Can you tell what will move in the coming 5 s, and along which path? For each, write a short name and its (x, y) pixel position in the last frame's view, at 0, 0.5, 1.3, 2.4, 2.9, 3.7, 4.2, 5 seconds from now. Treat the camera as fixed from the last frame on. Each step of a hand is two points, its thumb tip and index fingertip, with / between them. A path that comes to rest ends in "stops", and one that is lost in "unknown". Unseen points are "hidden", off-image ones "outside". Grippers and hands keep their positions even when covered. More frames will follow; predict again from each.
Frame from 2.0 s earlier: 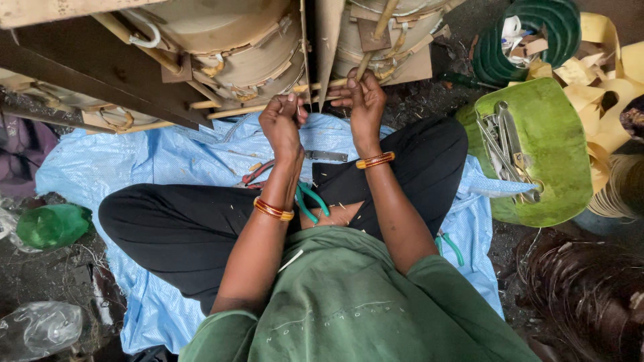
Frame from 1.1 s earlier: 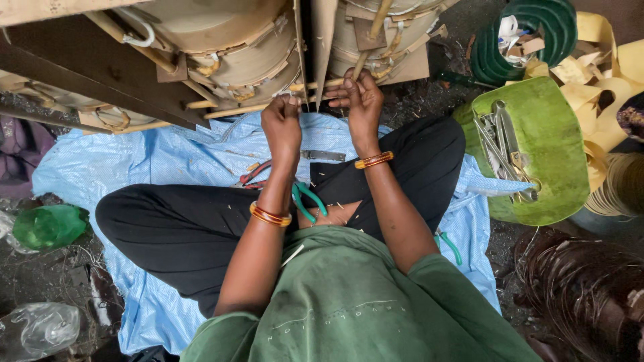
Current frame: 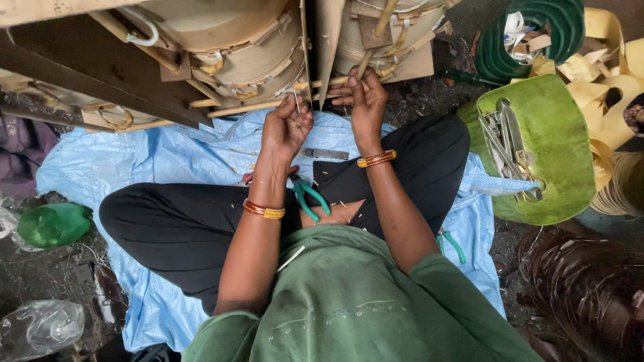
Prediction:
left hand: (292, 94)/(296, 96) (297, 96)/(290, 104) (299, 102)/(287, 103) (297, 99)/(291, 103) (298, 102)/(302, 100) (300, 100)/(314, 119) (282, 96)/(281, 106) (300, 96)/(290, 100)
right hand: (351, 74)/(347, 74) (350, 74)/(346, 72) (350, 75)/(346, 73) (351, 75)/(348, 74) (351, 75)/(348, 74) (353, 75)/(350, 75) (391, 134)/(389, 124) (447, 238)/(453, 225)

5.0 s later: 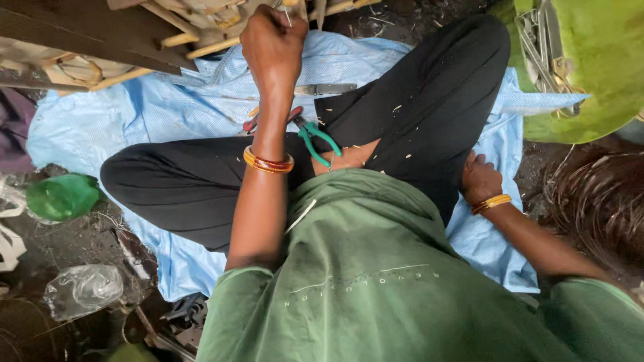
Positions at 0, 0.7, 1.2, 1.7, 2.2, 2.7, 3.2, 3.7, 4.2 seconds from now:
green-handled side cutters: (311, 135) (306, 132) (327, 127) (316, 73) (318, 64) (305, 102) (298, 106) stops
green-handled long-nose pliers: (467, 175) (467, 175) (467, 175) (467, 175) (467, 175) (467, 175) (456, 176) (512, 150) (294, 80)
short twisted wire end: (288, 17) (304, 27) (297, 18) (303, 26) (306, 24) (298, 33) (261, 16) (294, 31) (290, 28)
left hand: (294, 20)/(283, 26) (301, 26)/(308, 28) (300, 29)/(298, 34) (300, 33)/(301, 25) (305, 32)/(306, 24) (290, 29)/(298, 32) (262, 28)/(266, 29) (281, 36)/(294, 33) (286, 43)/(281, 8)
right hand: (464, 168)/(471, 154) (317, 155)/(326, 133) (328, 141)/(332, 129) (318, 96)/(310, 87) (314, 86)/(312, 73) (307, 116)/(313, 92) (455, 172)/(466, 165) (502, 155)/(486, 148) (278, 88)/(267, 84)

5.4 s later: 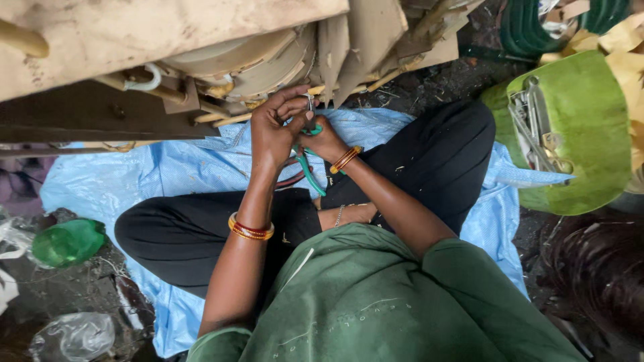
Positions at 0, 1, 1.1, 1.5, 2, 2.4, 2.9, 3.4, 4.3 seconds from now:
green-handled long-nose pliers: (311, 121) (331, 110) (330, 108) (336, 108) (352, 131) (360, 114) (364, 124) (359, 114) (369, 105)
short twisted wire end: (309, 102) (333, 84) (333, 84) (335, 83) (335, 87) (338, 88) (339, 89) (342, 83) (349, 80)
left hand: (311, 116)/(306, 88) (321, 105)/(328, 74) (322, 105)/(329, 73) (325, 103)/(331, 72) (327, 86)/(335, 72) (334, 85)/(338, 73) (343, 86)/(345, 76) (338, 84)/(341, 73) (349, 83)/(352, 71)
right hand: (290, 133)/(288, 128) (334, 115)/(329, 117) (334, 114)/(331, 117) (333, 109)/(343, 120) (354, 138)/(353, 132) (358, 122)/(366, 120) (371, 124)/(369, 145) (381, 121)/(381, 95) (373, 112)/(377, 92)

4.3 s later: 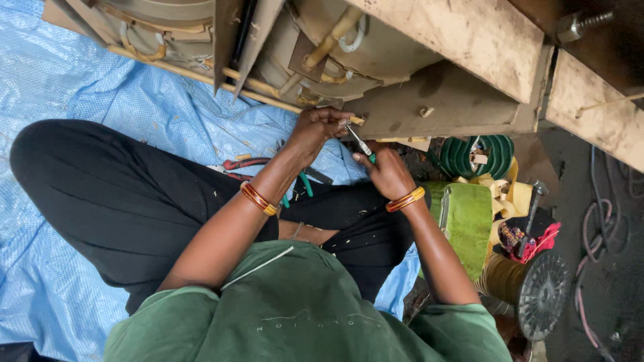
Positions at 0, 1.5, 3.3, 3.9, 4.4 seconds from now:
green-handled long-nose pliers: (366, 150) (344, 158) (398, 221) stops
long thin lead wire: (614, 102) (614, 102) hidden (470, 194) (505, 191)
left hand: (343, 124)/(350, 117) (314, 116)/(328, 105) (420, 150)/(425, 147) (419, 186)/(423, 153) (426, 197)/(427, 158)
right hand: (357, 156)/(363, 143) (334, 162)/(326, 158) (475, 153)/(478, 156) (326, 168)/(320, 153) (290, 170)/(292, 164)

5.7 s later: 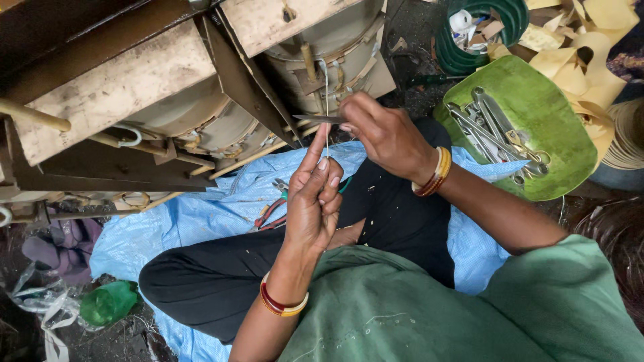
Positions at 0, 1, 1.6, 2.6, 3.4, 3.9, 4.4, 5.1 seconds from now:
green-handled side cutters: (284, 188) (284, 188) (284, 188) (284, 188) (284, 188) (305, 180) (305, 228) (320, 224)
flat metal knife: (324, 119) (309, 146) hidden (365, 121) (292, 162) stops
long white insulating sleeve: hidden hidden hidden hidden (275, 320) (267, 237) (288, 225) (310, 237)
long thin lead wire: (327, 116) (323, 121) (317, 132) (318, 144) (303, 158) stops
left hand: (326, 162)/(324, 128) (325, 173)/(328, 148) (317, 203)/(328, 205) (332, 198)/(340, 209) (272, 286)/(276, 270) (249, 236)/(252, 222) (267, 225)/(265, 196) (281, 244)/(280, 204)
right hand: (346, 127)/(351, 118) (351, 156)/(345, 147) (351, 181)/(348, 177) (385, 129)/(392, 135) (316, 171)/(310, 150) (305, 188)/(307, 178) (313, 233)/(298, 214) (312, 233)/(316, 225)

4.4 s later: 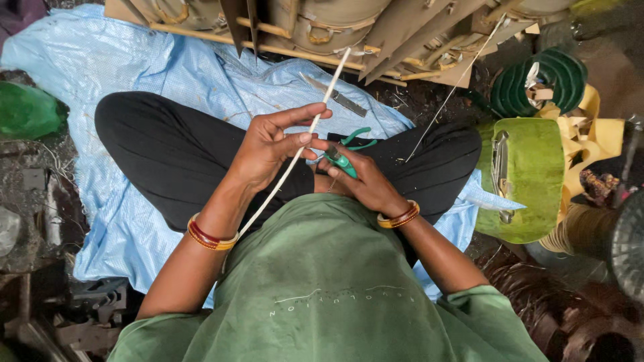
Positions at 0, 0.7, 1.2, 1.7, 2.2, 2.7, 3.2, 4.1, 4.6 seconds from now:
green-handled side cutters: (339, 161) (337, 165) (347, 119) stops
long white insulating sleeve: (300, 151) (317, 173) (302, 167) (288, 162) (275, 157) stops
short white sleeve piece: hidden hidden (336, 156) (380, 191) (372, 204) (370, 204) (371, 202) (427, 133) (438, 105)
long thin lead wire: (455, 87) (455, 87) (455, 87) (470, 89) (460, 105) (460, 103) (456, 101) (491, 59) (499, 47)
left hand: (311, 137)/(321, 108) (322, 163)/(336, 125) (338, 154)/(338, 139) (407, 132)/(412, 136) (408, 139)/(412, 141) (406, 138)/(411, 140) (403, 140)/(409, 140) (435, 98)/(441, 100) (451, 82)/(449, 92)
right hand: (332, 171)/(323, 145) (323, 170)/(325, 165) (349, 164)/(346, 139) (383, 182)/(377, 160) (376, 198)/(368, 179) (374, 197)/(367, 177) (379, 190)/(370, 169) (429, 130)/(416, 126) (441, 122)/(421, 120)

